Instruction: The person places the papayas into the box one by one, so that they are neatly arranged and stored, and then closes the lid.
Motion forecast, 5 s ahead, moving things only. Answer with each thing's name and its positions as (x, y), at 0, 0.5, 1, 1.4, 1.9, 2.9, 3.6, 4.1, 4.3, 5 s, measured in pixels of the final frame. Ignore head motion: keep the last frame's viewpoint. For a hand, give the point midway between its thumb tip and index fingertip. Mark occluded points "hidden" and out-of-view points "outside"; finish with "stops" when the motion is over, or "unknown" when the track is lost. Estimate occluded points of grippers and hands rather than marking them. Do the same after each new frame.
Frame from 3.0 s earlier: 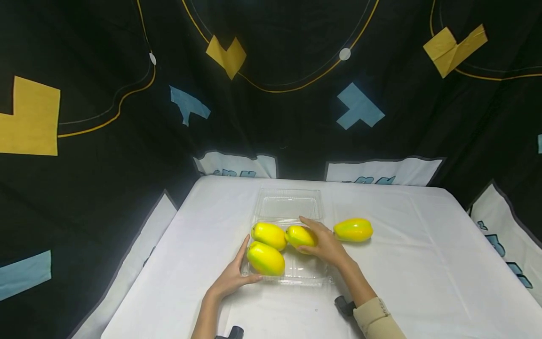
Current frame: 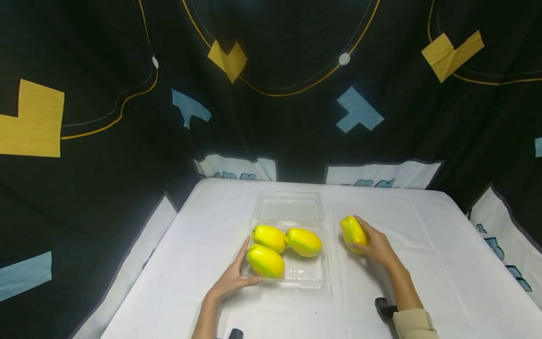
yellow papaya: (354, 234) (351, 235) (335, 232) (315, 240) (305, 251) (302, 259) (302, 262) stops
right hand: (345, 229) (341, 230) (325, 229) (306, 239) (297, 249) (294, 258) stops

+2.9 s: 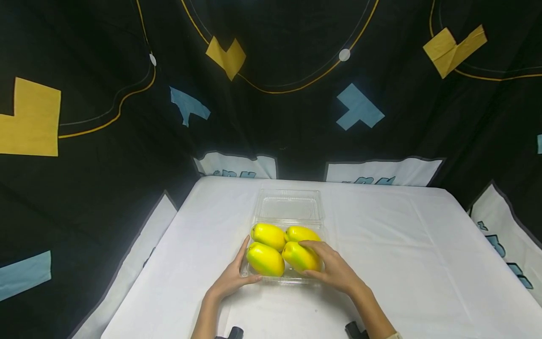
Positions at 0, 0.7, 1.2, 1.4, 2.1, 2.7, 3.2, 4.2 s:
left hand: (250, 253) (250, 253) (250, 253) (250, 253) (249, 253) (226, 236) (225, 217) (250, 189)
right hand: (294, 256) (295, 259) (296, 259) (295, 260) (296, 260) (317, 240) (330, 212) (315, 192)

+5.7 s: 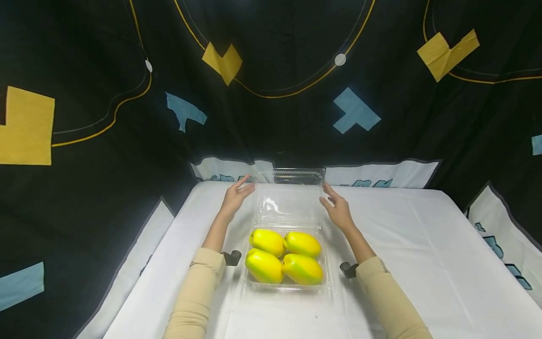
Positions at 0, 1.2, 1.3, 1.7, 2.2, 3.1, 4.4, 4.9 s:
clear plastic clamshell box with hinged lid: (286, 231) (287, 248) (287, 251) (287, 254) stops
left hand: (245, 182) (241, 206) (242, 211) (240, 230) (236, 247) (236, 258) (237, 266) (238, 265)
right hand: (316, 189) (325, 208) (324, 213) (322, 232) (324, 248) (323, 258) stops

